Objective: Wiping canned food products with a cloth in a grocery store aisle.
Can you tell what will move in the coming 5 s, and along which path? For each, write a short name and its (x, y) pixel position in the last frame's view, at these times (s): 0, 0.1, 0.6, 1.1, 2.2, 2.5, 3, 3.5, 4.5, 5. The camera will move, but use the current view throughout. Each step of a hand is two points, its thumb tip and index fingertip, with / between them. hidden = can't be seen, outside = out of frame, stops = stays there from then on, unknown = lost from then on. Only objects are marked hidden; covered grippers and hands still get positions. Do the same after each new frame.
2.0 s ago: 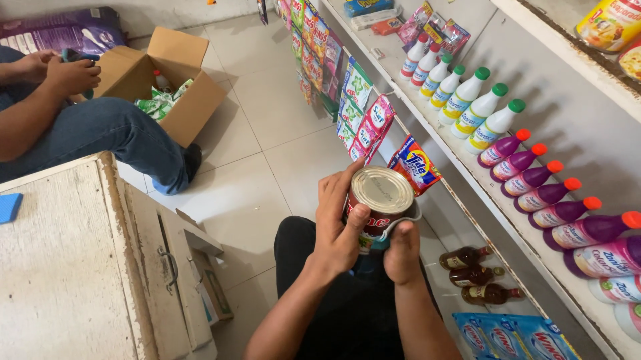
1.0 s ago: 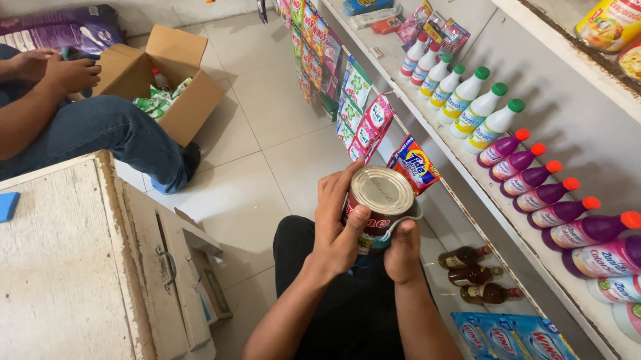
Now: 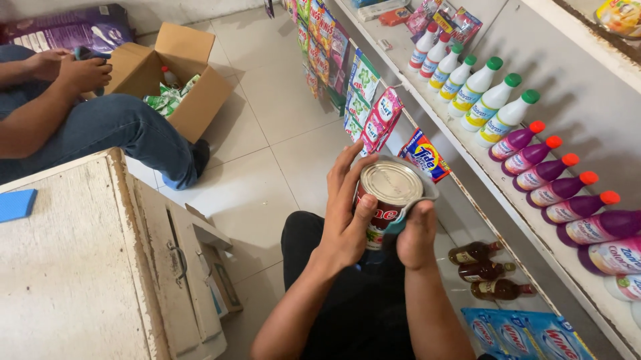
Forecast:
left hand: (374, 195)/(377, 155) (375, 197)/(377, 155) (378, 195)/(378, 155) (378, 196)/(379, 153) (378, 200)/(377, 155) (380, 200)/(376, 154) (381, 200)/(377, 153) (407, 245)/(386, 172) (404, 236)/(386, 173) (408, 239)/(389, 173)
right hand: (425, 204)/(403, 172) (426, 201)/(409, 169) (410, 219)/(396, 186) (413, 213)/(401, 175) (401, 219)/(400, 172) (412, 213)/(405, 167) (392, 211)/(409, 163) (430, 191)/(414, 165) (420, 192)/(409, 162) (420, 191)/(406, 163)

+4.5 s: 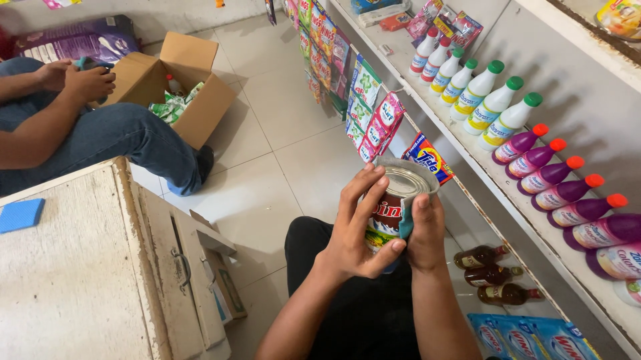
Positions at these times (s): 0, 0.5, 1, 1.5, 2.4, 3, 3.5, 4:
brown Alpine milk can: (392, 211) (392, 212) (376, 212) (383, 218) stops
blue-grey wiping cloth: (407, 217) (408, 218) (384, 236) (396, 231) (394, 242) (401, 232) (392, 237) (400, 233)
left hand: (405, 240)/(385, 177) (409, 243)/(389, 177) (364, 228)/(364, 178) (373, 237)/(375, 186) (369, 241)/(374, 189) (369, 244)/(376, 190) (363, 243)/(368, 186) (367, 246)/(370, 190)
right hand: (421, 195)/(409, 166) (421, 195)/(407, 167) (385, 218)/(384, 183) (407, 207)/(395, 172) (398, 225)/(389, 186) (412, 209)/(408, 172) (398, 217)/(389, 177) (413, 211)/(404, 176)

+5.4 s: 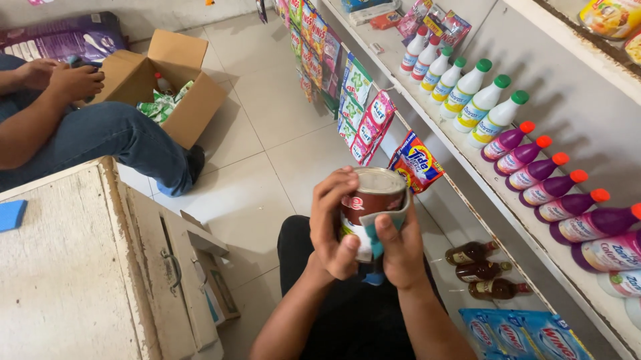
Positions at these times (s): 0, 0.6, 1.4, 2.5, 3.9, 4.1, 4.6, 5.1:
brown Alpine milk can: (370, 213) (375, 224) (383, 212) (379, 219) (383, 220) (382, 220) (380, 225) (378, 226)
blue-grey wiping cloth: (375, 235) (396, 227) (392, 223) (386, 234) (391, 245) (387, 244) (393, 233) (392, 235)
left hand: (357, 238)/(357, 180) (362, 252)/(366, 195) (385, 253)/(375, 179) (376, 263)/(367, 188) (375, 254)/(370, 181) (389, 260)/(376, 182) (376, 274)/(374, 200) (372, 268)/(376, 201)
right hand: (374, 219)/(384, 176) (408, 200)/(392, 166) (395, 203)/(393, 164) (387, 213)/(386, 169) (383, 222)/(385, 184) (379, 221)/(388, 180) (401, 210)/(389, 165) (390, 208)/(385, 170)

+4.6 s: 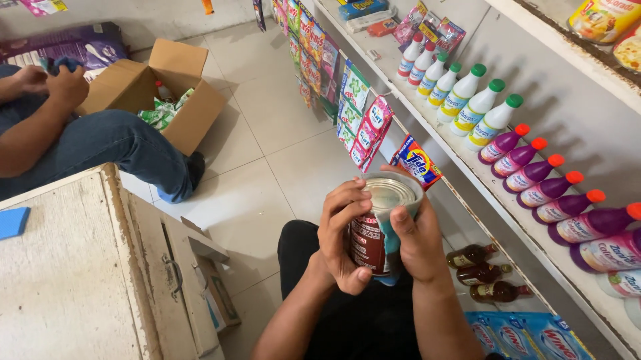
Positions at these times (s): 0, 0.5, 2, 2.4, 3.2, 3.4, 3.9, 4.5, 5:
blue-grey wiping cloth: (390, 234) (389, 235) (387, 239) (383, 241) (383, 241) (382, 239) (387, 230) (378, 234) (377, 244)
left hand: (373, 274)/(370, 201) (369, 268)/(371, 202) (363, 250)/(368, 197) (360, 249)/(365, 196) (358, 250)/(364, 196) (357, 246)/(363, 194) (350, 257)/(355, 196) (376, 244)/(361, 177) (338, 256)/(350, 195)
right hand: (397, 211)/(385, 167) (386, 209)/(381, 172) (382, 219)/(383, 176) (380, 215)/(381, 174) (378, 219)/(381, 174) (379, 219)/(381, 176) (384, 193)/(364, 168) (370, 213)/(378, 183) (360, 222)/(368, 177)

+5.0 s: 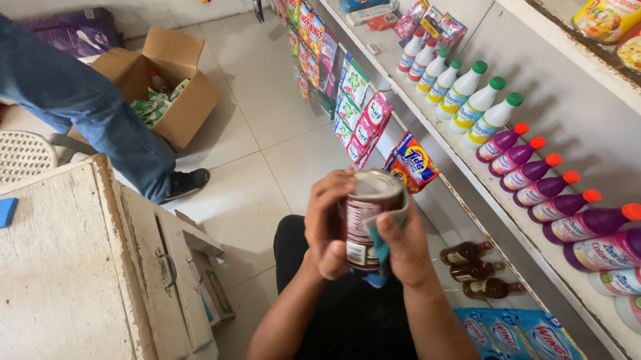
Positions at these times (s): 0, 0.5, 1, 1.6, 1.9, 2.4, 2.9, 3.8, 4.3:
blue-grey wiping cloth: (379, 238) (380, 237) (382, 230) (378, 235) (377, 226) (371, 238) (384, 229) (371, 238) (393, 229)
left hand: (340, 250)/(353, 188) (378, 260)/(358, 171) (364, 267)/(366, 188) (356, 248)/(354, 168) (365, 249)/(359, 172) (339, 240)/(348, 180) (359, 254)/(366, 189) (338, 242)/(352, 182) (356, 262)/(362, 188)
right hand: (363, 216)/(370, 172) (378, 207)/(377, 181) (387, 207)/(379, 166) (370, 199)/(369, 177) (373, 203)/(380, 169) (361, 215)/(369, 174) (385, 200)/(383, 161) (362, 217)/(378, 171) (400, 202)/(375, 168)

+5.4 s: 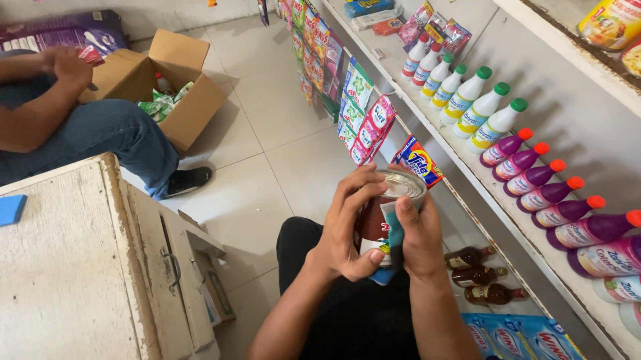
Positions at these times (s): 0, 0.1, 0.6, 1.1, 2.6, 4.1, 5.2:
brown Alpine milk can: (384, 218) (384, 219) (377, 217) (387, 224) (360, 209) (389, 215) (369, 218)
blue-grey wiping cloth: (395, 226) (395, 227) (383, 232) (400, 229) (369, 242) (400, 226) (380, 241)
left hand: (385, 256)/(384, 182) (388, 260)/(386, 183) (357, 245)/(367, 182) (364, 254)/(379, 189) (330, 224)/(340, 168) (404, 262)/(389, 181) (338, 235)/(351, 180)
right hand: (397, 196)/(391, 167) (397, 196)/(392, 168) (385, 210)/(386, 173) (406, 198)/(390, 167) (367, 215)/(366, 181) (418, 189)/(393, 163) (372, 210)/(372, 177)

